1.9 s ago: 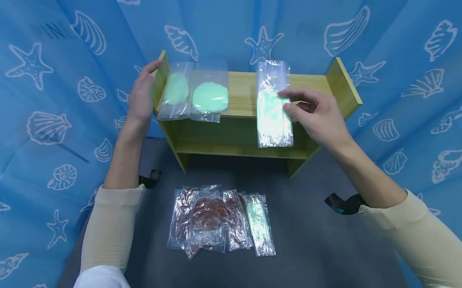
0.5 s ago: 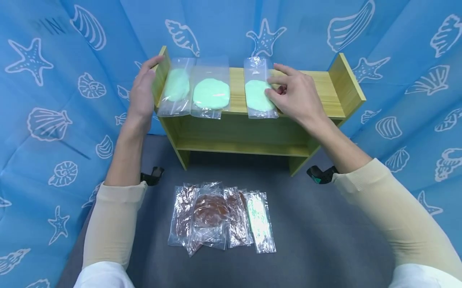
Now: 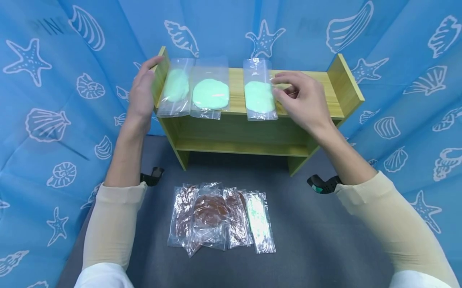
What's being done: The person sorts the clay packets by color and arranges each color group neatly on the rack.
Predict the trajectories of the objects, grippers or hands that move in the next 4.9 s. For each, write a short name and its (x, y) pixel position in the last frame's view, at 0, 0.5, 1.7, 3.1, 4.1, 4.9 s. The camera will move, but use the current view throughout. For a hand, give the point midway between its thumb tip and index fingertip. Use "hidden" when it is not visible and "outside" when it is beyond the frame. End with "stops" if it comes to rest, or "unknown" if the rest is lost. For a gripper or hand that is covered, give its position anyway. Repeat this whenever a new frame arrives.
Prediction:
right hand: (278, 85) (290, 102) (293, 167) (271, 214) (262, 221) (264, 218)

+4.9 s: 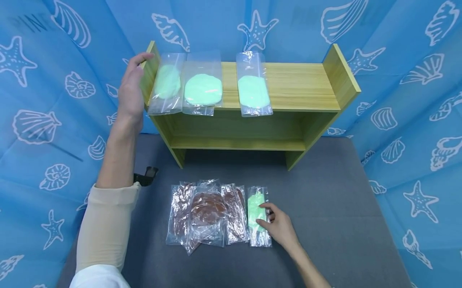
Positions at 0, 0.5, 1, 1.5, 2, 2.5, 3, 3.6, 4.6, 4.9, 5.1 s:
oblong green clay packet: (258, 214) (269, 208) (280, 196) (286, 182) (296, 163) (305, 119) (301, 90) (295, 82) stops
right hand: (262, 214) (276, 206) (289, 197) (298, 184) (310, 163) (319, 120) (313, 88) (307, 78) (314, 77) (327, 70) (339, 65)

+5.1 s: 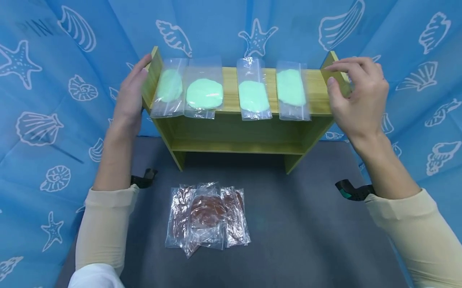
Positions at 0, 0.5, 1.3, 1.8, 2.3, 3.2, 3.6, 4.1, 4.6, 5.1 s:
left hand: (152, 61) (151, 70) (138, 108) (149, 143) (164, 167) (185, 201) (193, 209) (201, 213) (207, 212) (206, 209)
right hand: (336, 71) (349, 72) (348, 77) stops

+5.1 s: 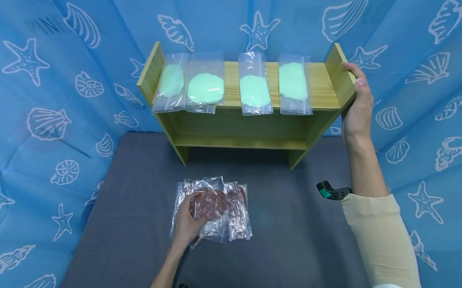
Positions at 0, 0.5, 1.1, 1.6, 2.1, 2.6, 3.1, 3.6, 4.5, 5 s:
round brown clay packet: (209, 206) (206, 201) (207, 187) (210, 166) (206, 152) (204, 141) (206, 137) stops
left hand: (208, 204) (204, 199) (201, 187) (203, 166) (198, 149) (199, 137) (201, 132) (203, 133) (193, 142) (190, 163)

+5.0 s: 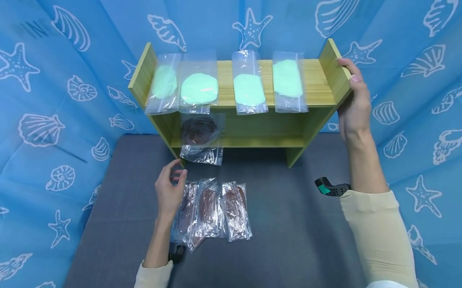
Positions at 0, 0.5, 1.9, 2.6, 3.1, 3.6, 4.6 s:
oblong brown clay packet: (187, 210) (187, 210) (184, 210) (186, 209) (183, 203) (198, 204) (234, 189)
left hand: (187, 165) (184, 186) (188, 205) (189, 200) (186, 198) (203, 204) (237, 190)

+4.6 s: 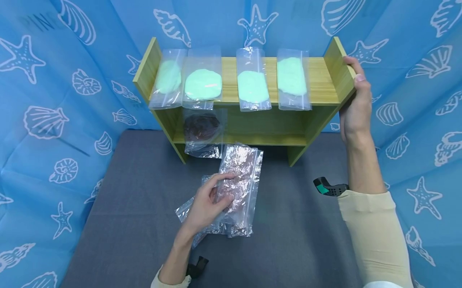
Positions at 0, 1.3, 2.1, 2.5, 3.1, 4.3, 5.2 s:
oblong brown clay packet: (237, 184) (229, 131) (223, 132) stops
left hand: (239, 187) (232, 130) (227, 133) (228, 133) (220, 134) (202, 188) (213, 209)

